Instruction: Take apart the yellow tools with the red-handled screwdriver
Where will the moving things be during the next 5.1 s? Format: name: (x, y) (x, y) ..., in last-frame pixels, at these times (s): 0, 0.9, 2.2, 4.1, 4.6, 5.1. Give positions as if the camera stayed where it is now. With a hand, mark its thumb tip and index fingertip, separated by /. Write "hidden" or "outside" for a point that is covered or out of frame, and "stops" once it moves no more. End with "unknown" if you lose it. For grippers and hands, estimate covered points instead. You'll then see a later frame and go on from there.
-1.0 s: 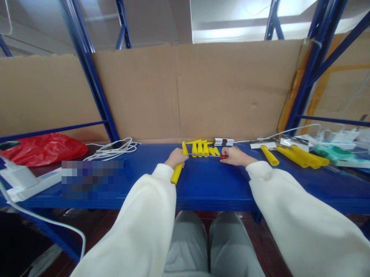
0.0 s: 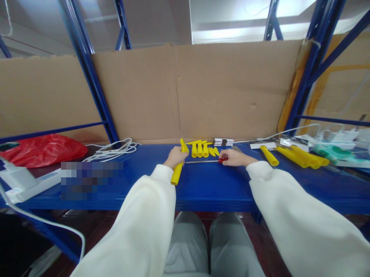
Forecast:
yellow T-shaped scraper: (182, 167) (188, 167) (188, 167) (219, 158) (217, 158) (184, 154)
right hand: (223, 162)/(219, 161) (202, 153)/(202, 155) unknown

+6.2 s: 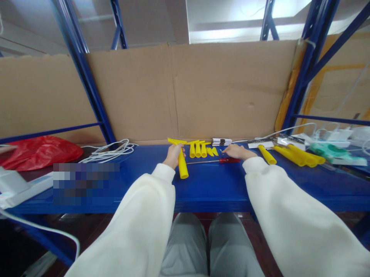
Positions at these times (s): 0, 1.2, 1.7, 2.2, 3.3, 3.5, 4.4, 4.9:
yellow T-shaped scraper: (182, 160) (183, 161) (183, 161) (181, 162) (173, 163) (174, 163) (176, 163) (177, 164)
left hand: (183, 146)/(183, 143) (186, 146)/(184, 144) (187, 147)/(185, 144) (186, 147)/(187, 145) (177, 151)/(178, 151) (177, 151)/(180, 151) (178, 153)/(175, 148) (180, 152)/(179, 149)
right hand: (224, 151)/(220, 153) (219, 151)/(216, 150) (218, 151)/(216, 150) (228, 147)/(222, 145) (221, 159)/(226, 161) (220, 160)/(225, 161) (219, 164)/(222, 162) (221, 158)/(224, 155)

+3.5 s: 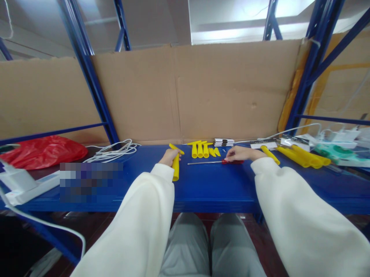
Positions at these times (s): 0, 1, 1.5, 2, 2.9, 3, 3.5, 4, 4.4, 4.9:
red-handled screwdriver: (220, 162) (220, 161) (221, 156) (220, 152) (219, 150) stops
right hand: (222, 161)/(227, 162) (221, 164)/(224, 162) (224, 159)/(226, 156) (222, 154)/(222, 153) (221, 152)/(221, 150) (221, 152)/(221, 150) (223, 148)/(221, 147) stops

